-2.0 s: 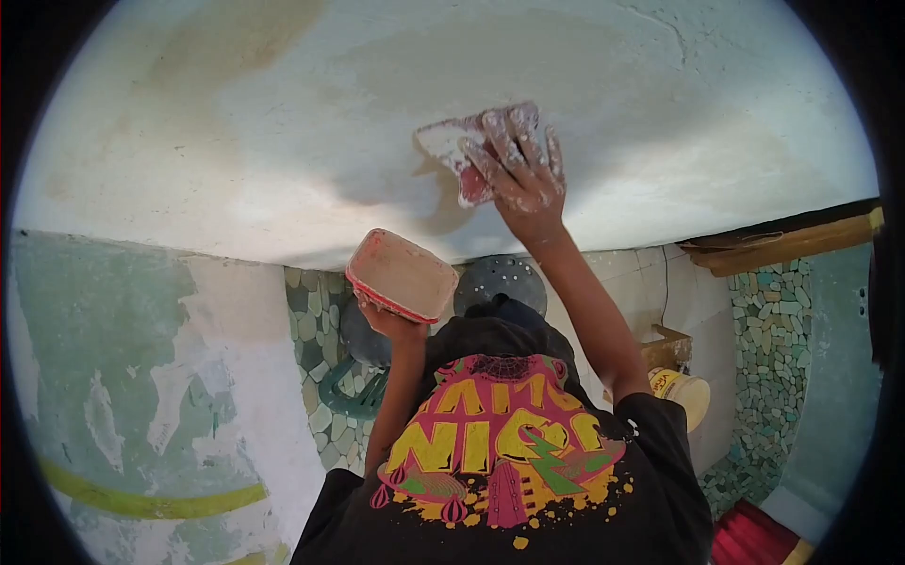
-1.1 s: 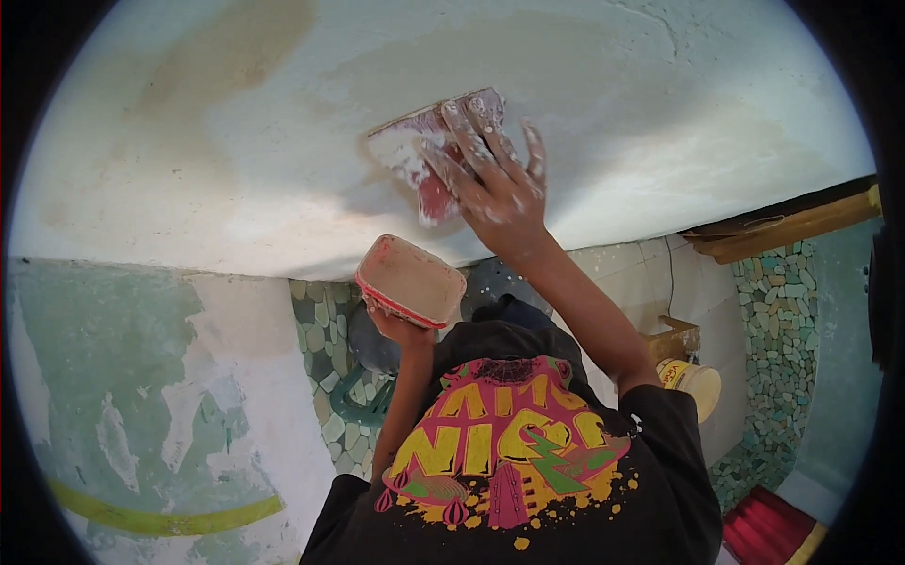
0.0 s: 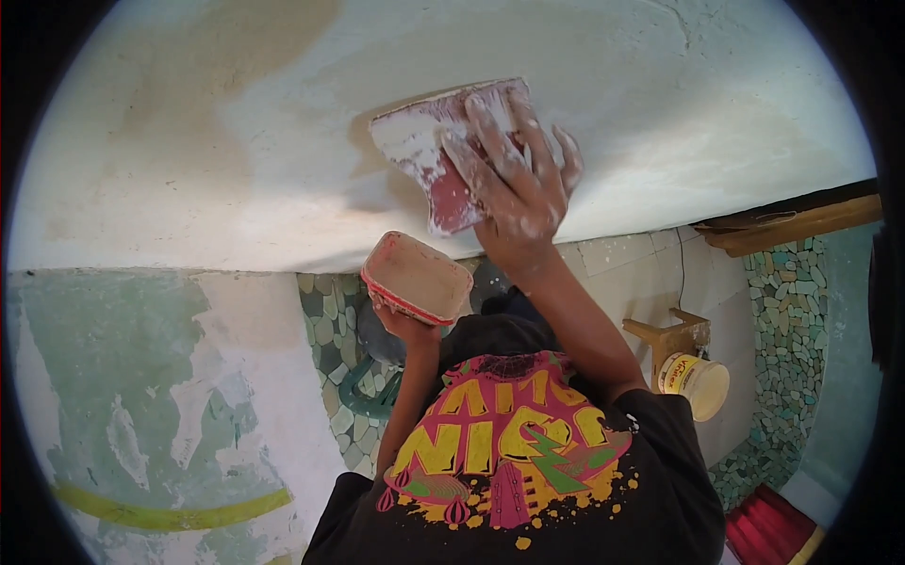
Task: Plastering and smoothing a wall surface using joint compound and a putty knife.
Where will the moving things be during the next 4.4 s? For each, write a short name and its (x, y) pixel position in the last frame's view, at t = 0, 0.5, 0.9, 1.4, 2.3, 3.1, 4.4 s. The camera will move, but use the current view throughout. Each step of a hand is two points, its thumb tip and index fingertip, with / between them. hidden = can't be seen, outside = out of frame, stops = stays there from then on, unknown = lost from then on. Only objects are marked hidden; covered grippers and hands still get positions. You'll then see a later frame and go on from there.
red plaster-covered putty scraper: (452, 148) (482, 170) (497, 165) (428, 176) (403, 173) (401, 167) (444, 204)
right hand: (467, 177)/(447, 144) (497, 199)/(480, 153) (513, 186)/(503, 151) (449, 204)/(420, 171) (422, 198)/(397, 180) (427, 196)/(395, 178) (476, 229)/(443, 204)

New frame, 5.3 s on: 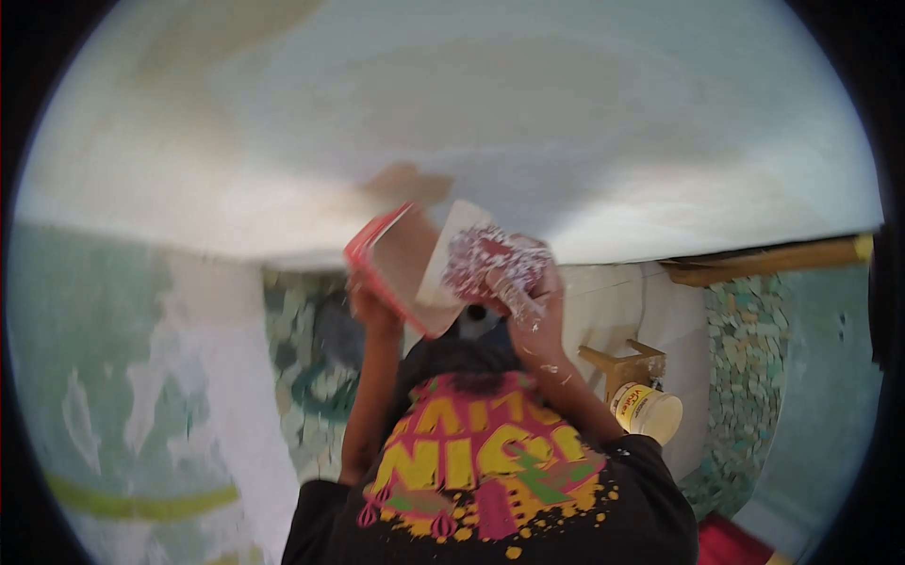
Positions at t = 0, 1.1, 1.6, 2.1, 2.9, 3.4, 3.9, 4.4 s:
red plastic tub of joint compound: (402, 268) (431, 280) (437, 271) (448, 272) (433, 257) (423, 269) (418, 261) (418, 264)
red plaster-covered putty scraper: (478, 260) (658, 123) (661, 116) (654, 124) (529, 264) (461, 302) (452, 284) (452, 285)
left hand: (345, 277)/(364, 247) (376, 270)/(403, 242) (387, 256)/(413, 232) (397, 254)/(424, 231) (374, 246)/(404, 220) (354, 268)/(387, 240) (361, 248)/(398, 224) (361, 250)/(391, 233)
right hand: (491, 274)/(506, 240) (630, 124)/(645, 89) (640, 120)/(654, 94) (633, 132)/(654, 102) (533, 272)/(530, 260) (464, 313)/(453, 277) (455, 292)/(444, 261) (457, 300)/(444, 275)

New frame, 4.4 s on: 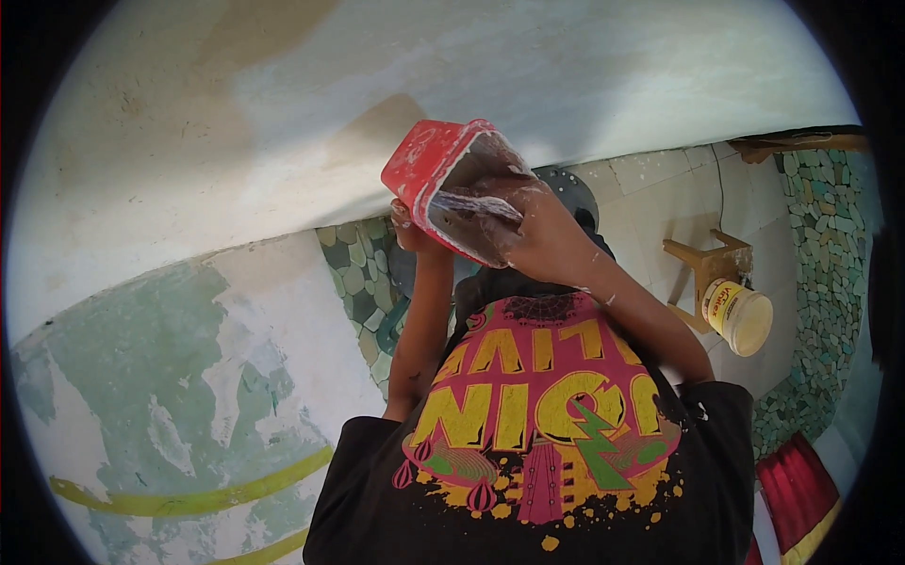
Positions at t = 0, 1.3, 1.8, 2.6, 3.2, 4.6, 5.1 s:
red plastic tub of joint compound: (454, 188) hidden hidden (425, 173) (444, 192) (471, 196) (476, 192)
red plaster-covered putty scraper: (477, 206) (458, 246) (480, 222) (526, 244) (735, 48) outside outside
right hand: (486, 221)/(465, 197) (481, 265)/(459, 227) (489, 245)/(463, 203) (543, 243)/(527, 216) (700, 51)/(711, 31) unknown

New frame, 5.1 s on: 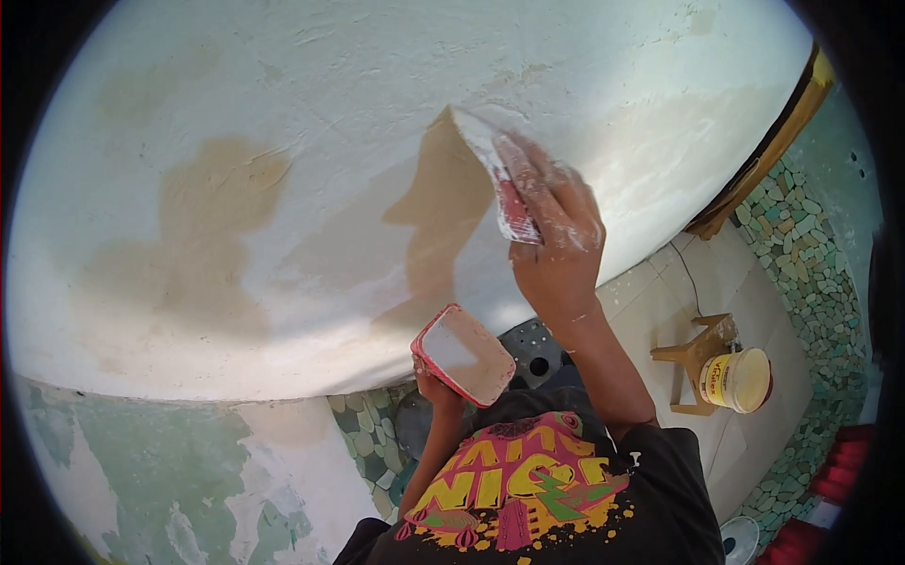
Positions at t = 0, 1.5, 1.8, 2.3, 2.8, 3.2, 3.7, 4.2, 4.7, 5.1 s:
red plastic tub of joint compound: (462, 356) (470, 360) (476, 358) (467, 356) (467, 353) (469, 349) (463, 336) (484, 321) (504, 325) (530, 321)
red plaster-covered putty scraper: (501, 167) (501, 143) (536, 171) (553, 141) (547, 138) (578, 117) (549, 248) (535, 319) (582, 302) (638, 122)
left hand: (410, 359)/(430, 327) (417, 363)/(437, 332) (422, 356)/(442, 327) (417, 357)/(434, 330) (418, 356)/(432, 328) (416, 348)/(437, 319) (396, 343)/(422, 303) (413, 340)/(444, 289) (444, 354)/(461, 301) (474, 348)/(484, 306)
right hand: (531, 208)/(507, 145) (506, 193)/(510, 130) (529, 206)/(523, 138) (539, 198)/(532, 132) (551, 188)/(536, 123) (573, 161)/(565, 111) (550, 262)/(546, 245) (546, 334)/(536, 320) (597, 308)/(582, 303) (636, 159)/(623, 121)

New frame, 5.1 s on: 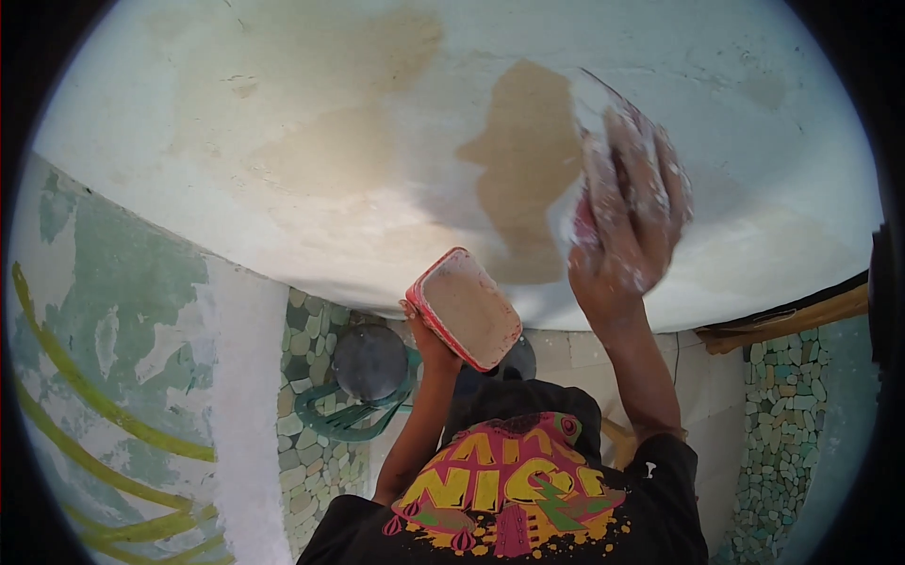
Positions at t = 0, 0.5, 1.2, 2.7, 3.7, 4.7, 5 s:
red plastic tub of joint compound: (464, 309) (481, 320) (463, 325) (421, 318) (392, 303) (399, 300) (402, 298)
red plaster-covered putty scraper: (611, 153) (500, 116) (519, 150) (488, 153) (458, 126) (455, 148) (489, 122)
left hand: (398, 302)/(433, 273) (423, 311)/(458, 286) (406, 309)/(444, 289) (370, 287)/(407, 278) (344, 280)/(381, 268) (351, 274)/(389, 260) (354, 272)/(391, 261)
right hand: (593, 193)/(589, 143) (489, 160)/(457, 125) (525, 192)/(493, 144) (489, 185)/(473, 134) (450, 153)/(432, 121) (455, 165)/(437, 136) (486, 176)/(480, 105)

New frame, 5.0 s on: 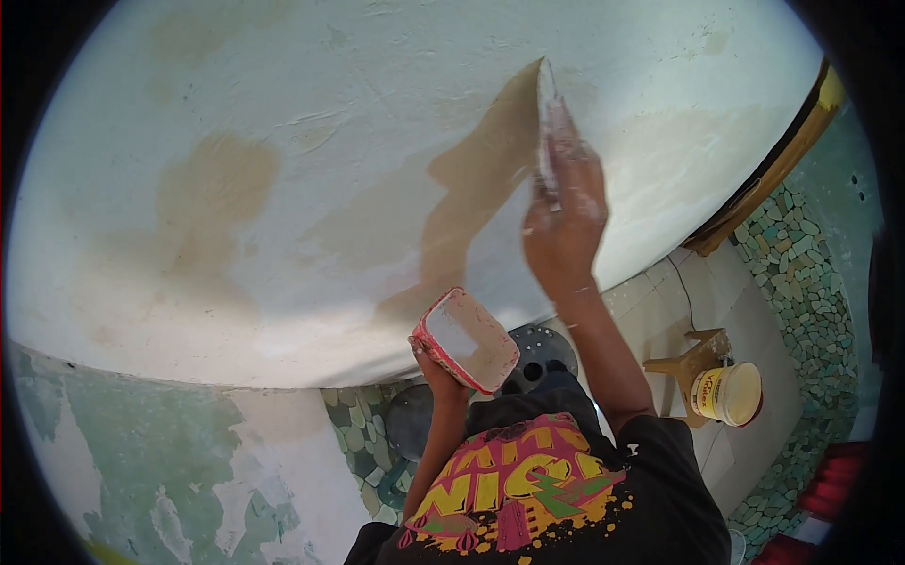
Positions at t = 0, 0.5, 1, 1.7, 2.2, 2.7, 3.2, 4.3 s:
red plastic tub of joint compound: (465, 340) (480, 337) (473, 338) (475, 330) (478, 332) (482, 335) (492, 320) (520, 316)
red plaster-covered putty scraper: (550, 131) (564, 172) (494, 121) (520, 179) (523, 165) (538, 167) (599, 232) (575, 301)
left hand: (408, 339)/(435, 311) (425, 329)/(453, 305) (416, 331)/(444, 306) (420, 322)/(450, 299) unknown
right hand: (554, 181)/(548, 117) (573, 190)/(563, 170) (507, 150)/(490, 112) (531, 203)/(509, 169) (528, 183)/(508, 149) (543, 182)/(527, 148) (596, 251)/(589, 226) (588, 308)/(571, 293)

